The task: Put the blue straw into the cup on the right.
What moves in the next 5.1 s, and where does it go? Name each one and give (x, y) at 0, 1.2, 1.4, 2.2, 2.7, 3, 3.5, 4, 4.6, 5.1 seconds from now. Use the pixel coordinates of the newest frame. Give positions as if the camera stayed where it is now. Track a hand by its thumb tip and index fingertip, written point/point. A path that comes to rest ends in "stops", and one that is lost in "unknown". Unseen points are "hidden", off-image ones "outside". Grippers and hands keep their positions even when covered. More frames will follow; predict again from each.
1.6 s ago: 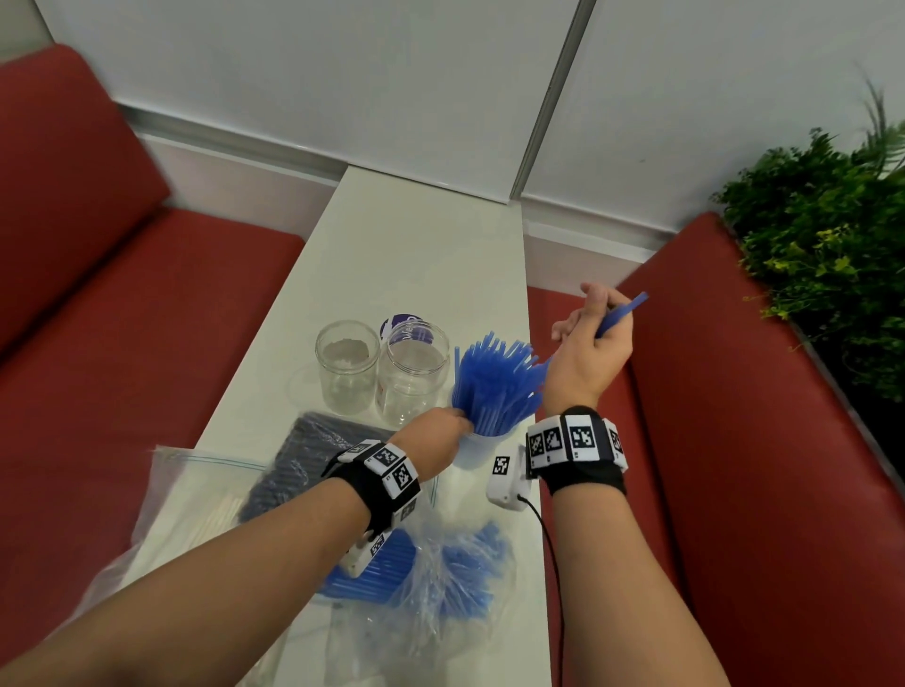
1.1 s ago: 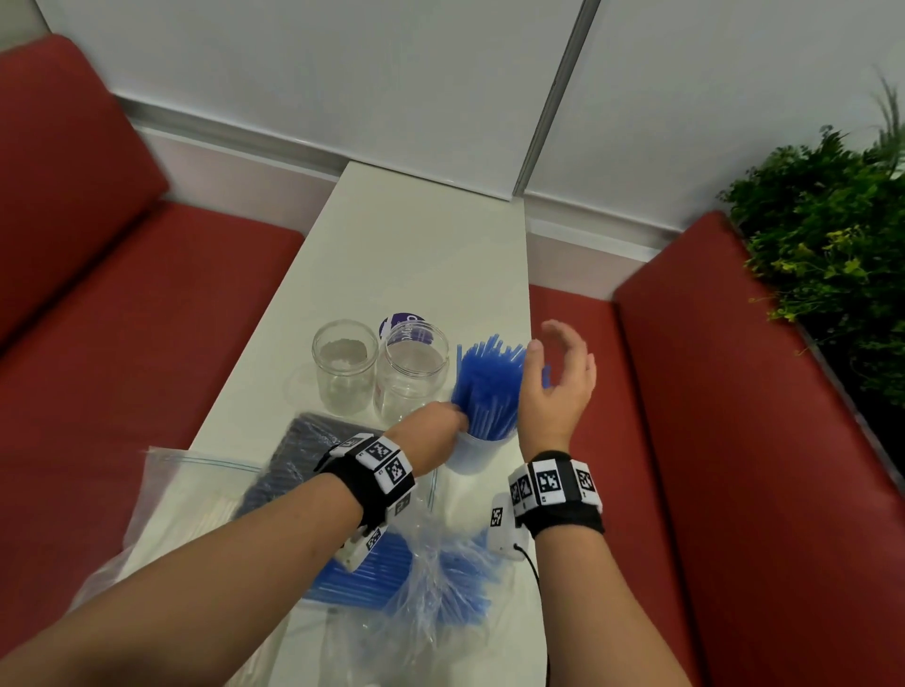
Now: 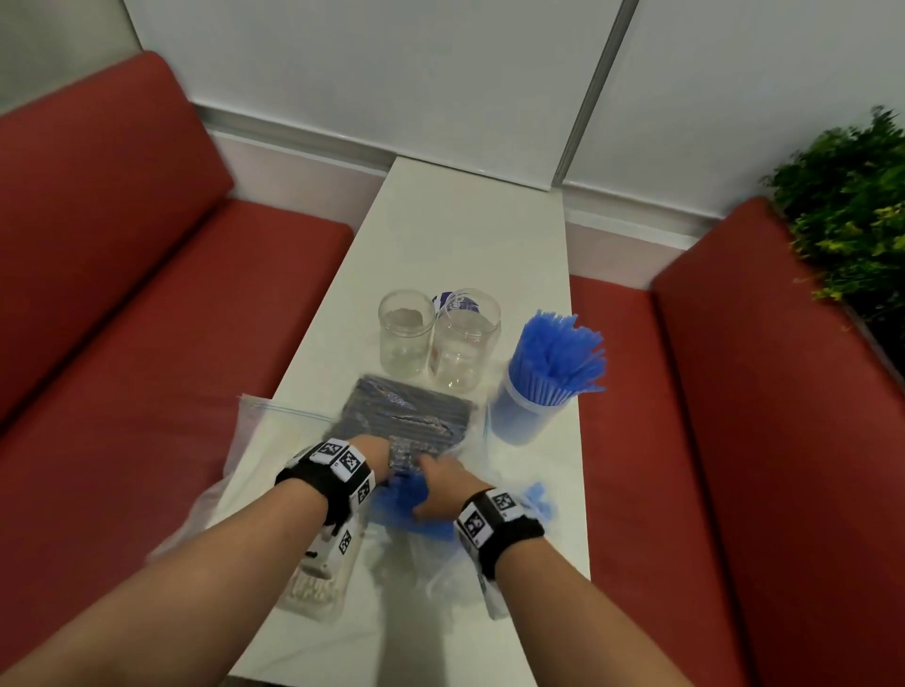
bunch of blue straws: (410, 500) (464, 406) (479, 332) (511, 330) (579, 345) (622, 354) (598, 332) (606, 332) (649, 317) hidden
clear plastic bag for blue straws: (441, 531) (478, 542) stops
left hand: (388, 467)/(384, 462) (409, 405)/(417, 414) (420, 380)/(440, 415) (479, 381)/(485, 400) (507, 392)/(511, 409) (528, 410)/(548, 403) (518, 407)/(540, 400) (515, 405)/(537, 402) (519, 399)/(532, 400) (514, 395)/(520, 400)
right hand: (416, 509)/(421, 460) (456, 349)/(454, 336) (487, 278)/(489, 260) (474, 294)/(488, 315) (558, 289)/(568, 326) (603, 309)/(612, 343) (578, 299)/(581, 324) (592, 306)/(595, 299) (641, 285)/(634, 283) (610, 311)/(608, 294)

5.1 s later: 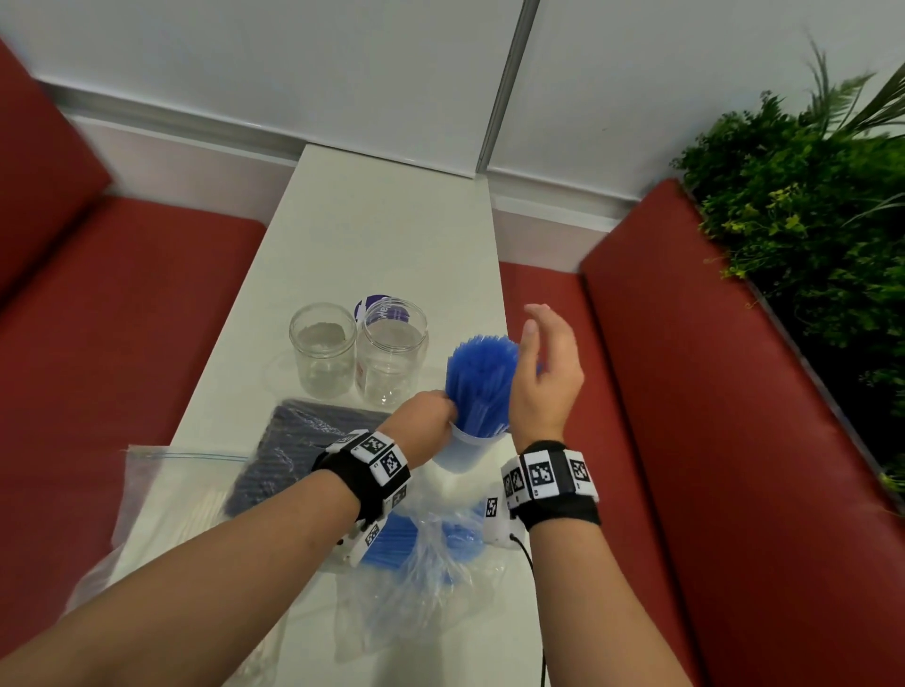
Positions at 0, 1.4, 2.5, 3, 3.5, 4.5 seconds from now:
bunch of blue straws: hidden (355, 535) (394, 455) (451, 396) (492, 389) (520, 339)
clear plastic bag for blue straws: (421, 569) (402, 563) (416, 576) stops
left hand: (445, 415)/(452, 418) (328, 554)/(340, 505) (312, 464)/(323, 467) (380, 422)/(418, 454) (432, 433)/(441, 457) (451, 425)/(462, 426)
right hand: (533, 326)/(530, 307) (350, 544)/(353, 510) (366, 452)/(363, 455) (422, 334)/(423, 356) (472, 327)/(477, 367) (503, 317)/(511, 334)

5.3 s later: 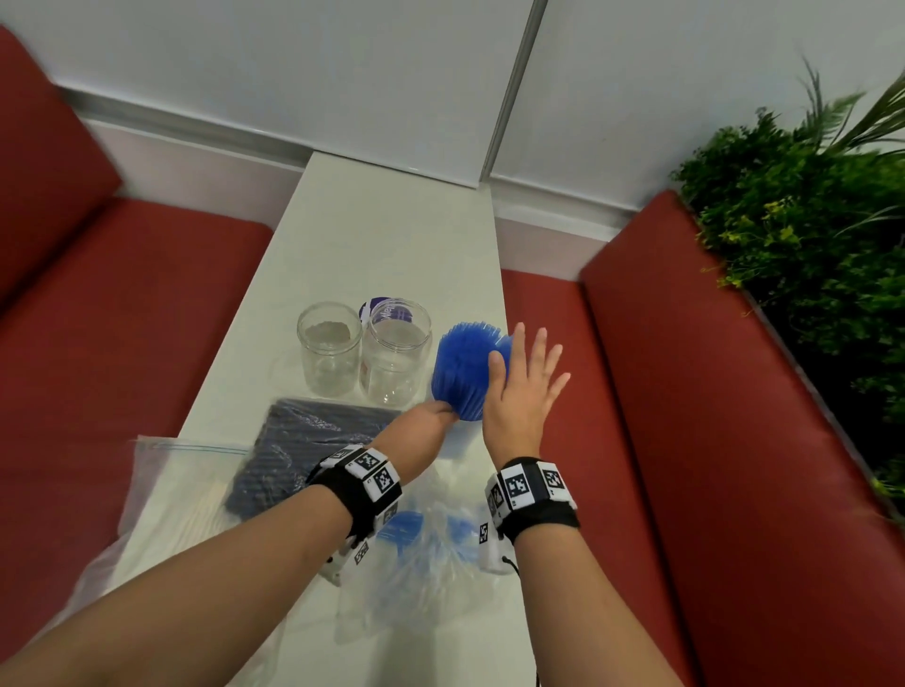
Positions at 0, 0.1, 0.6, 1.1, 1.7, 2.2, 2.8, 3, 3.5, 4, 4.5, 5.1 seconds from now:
bunch of blue straws: hidden hidden (371, 522) (370, 522) (401, 525) (417, 477) (397, 465) (376, 484) (377, 488) (378, 480) (362, 500) (376, 469)
clear plastic bag for blue straws: (421, 567) (421, 567) (394, 552) (452, 558) (396, 595) (371, 557) (356, 549) (366, 553) (373, 532) (391, 490) (392, 479) (400, 474)
left hand: (444, 422)/(461, 412) (436, 424)/(455, 416) (322, 499)/(326, 471) (346, 548)/(330, 568) (376, 546)/(372, 555) (346, 466)/(351, 470) (361, 471)/(347, 479) (373, 519)/(338, 497) (343, 490)/(350, 490) (346, 484)/(340, 484) (331, 464)/(338, 457) (356, 468)/(341, 472)
right hand: (497, 355)/(518, 329) (481, 360)/(508, 335) (376, 495)/(388, 474) (392, 524)/(404, 477) (405, 546)/(430, 512) (390, 495)/(398, 484) (387, 498)/(375, 501) (375, 519)/(380, 515) (393, 517)/(393, 513) (385, 502)/(376, 489) (380, 514)/(372, 498) (385, 491)/(390, 481)

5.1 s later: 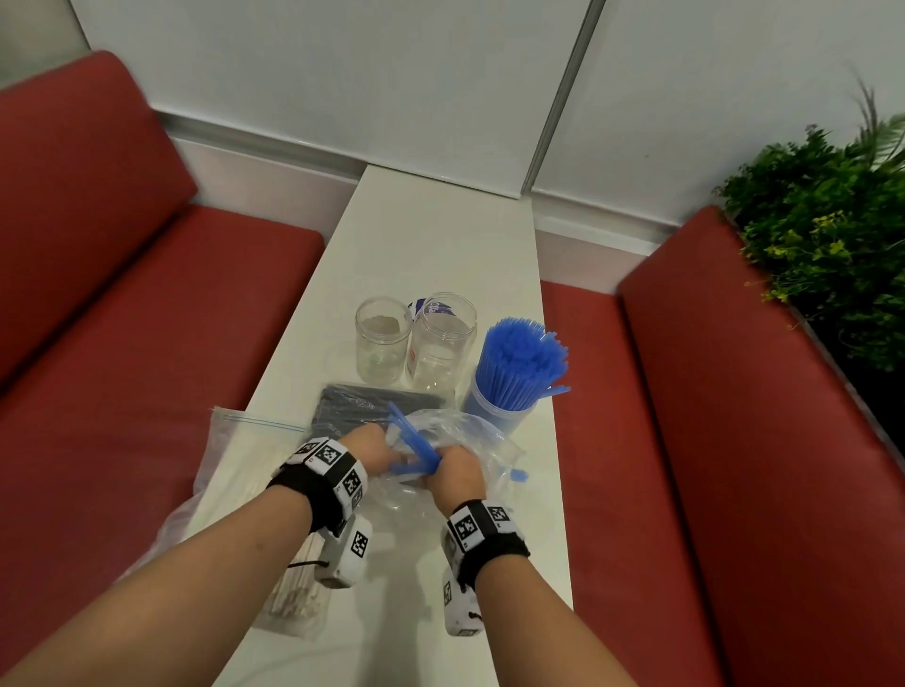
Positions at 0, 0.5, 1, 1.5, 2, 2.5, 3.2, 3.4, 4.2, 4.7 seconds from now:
bunch of blue straws: (421, 450) (457, 422) (465, 385) (506, 308) (476, 341) (490, 332) (530, 344) (574, 330) (551, 329) (557, 337)
clear plastic bag for blue straws: (445, 453) (411, 464) (416, 467) (463, 513) stops
left hand: (406, 446)/(391, 450) (372, 431)/(373, 426) (387, 446)/(381, 418) (395, 348)/(415, 359) (449, 408)/(472, 417) (436, 418)/(473, 441) (466, 386)/(478, 401) (490, 392)/(499, 397) (503, 393)/(488, 411) (506, 408)/(487, 417)
right hand: (429, 470)/(434, 463) (419, 437)/(422, 435) (442, 364)/(431, 383) (472, 280)/(484, 282) (453, 287)/(469, 298) (484, 260)/(496, 273) (502, 309)/(507, 337) (541, 309)/(550, 335) (521, 320)/(533, 321) (531, 327)/(545, 326)

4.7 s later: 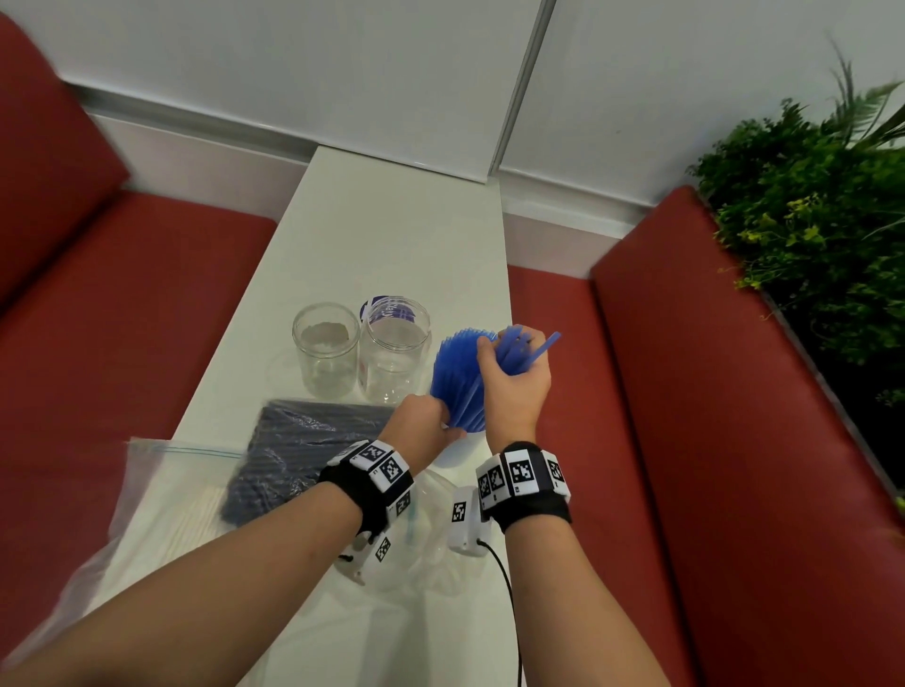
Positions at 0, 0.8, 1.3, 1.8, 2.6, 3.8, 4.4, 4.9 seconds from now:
clear plastic bag for blue straws: (421, 545) (421, 545) (421, 545) (421, 545) (411, 523) (416, 478) (387, 422) (391, 480)
left hand: (460, 429)/(440, 441) (452, 420)/(438, 430) (428, 428)/(440, 430) (410, 416)/(396, 440) (369, 530)/(355, 513) (408, 480)/(416, 438) (313, 358)/(283, 387) (316, 354)/(332, 352)
right hand: (483, 343)/(498, 342) (464, 345)/(480, 308) (447, 401)/(469, 342) (439, 378)/(469, 328) (449, 469)/(440, 471) (461, 402)/(472, 387) (513, 449)/(503, 458) (437, 502)/(431, 452)

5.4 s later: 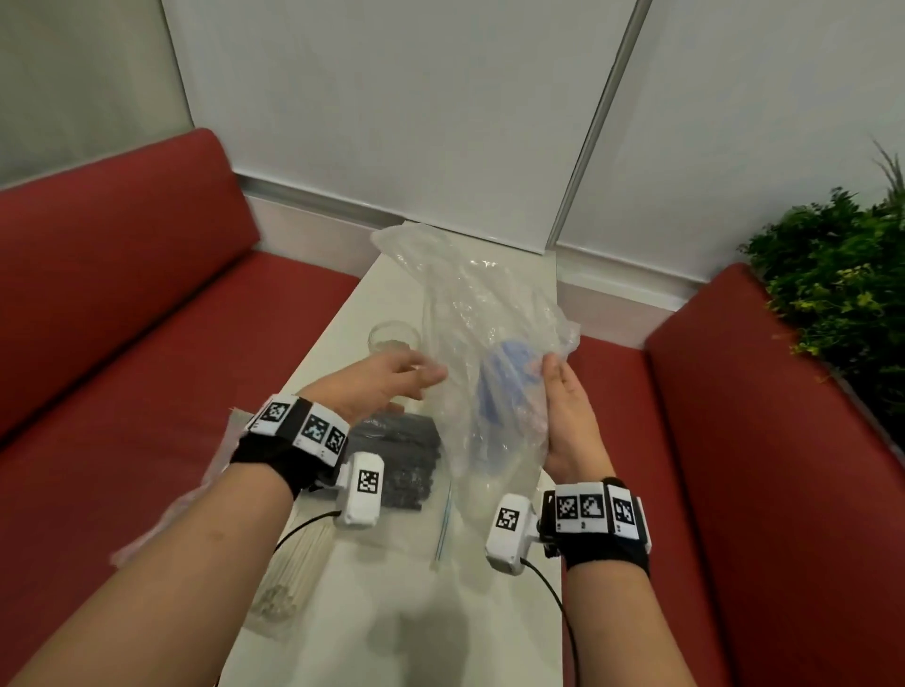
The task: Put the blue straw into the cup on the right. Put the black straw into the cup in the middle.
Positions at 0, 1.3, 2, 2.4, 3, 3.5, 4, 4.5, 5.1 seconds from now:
clear plastic bag for blue straws: (488, 354) (432, 455) (500, 538) (486, 592) (481, 544) (506, 548) stops
zip bag of black straws: (393, 456) (393, 456) (393, 456) (393, 456) (393, 456) (376, 427) (350, 403) (340, 389) (341, 386)
left hand: (447, 368)/(437, 367) (430, 284)/(434, 279) (493, 523)/(499, 485) (452, 594)/(485, 562) (428, 521)/(423, 522) (433, 525)/(423, 524) (421, 444)/(392, 468) (395, 369)/(391, 390) (397, 400)/(396, 403)
right hand: (547, 355)/(521, 354) (454, 453)/(446, 442) (519, 520)/(514, 494) (520, 572)/(569, 529) (474, 547)/(474, 519) (469, 559)/(476, 541) (437, 447)/(432, 458) (383, 392)/(377, 394) (405, 374)/(393, 395)

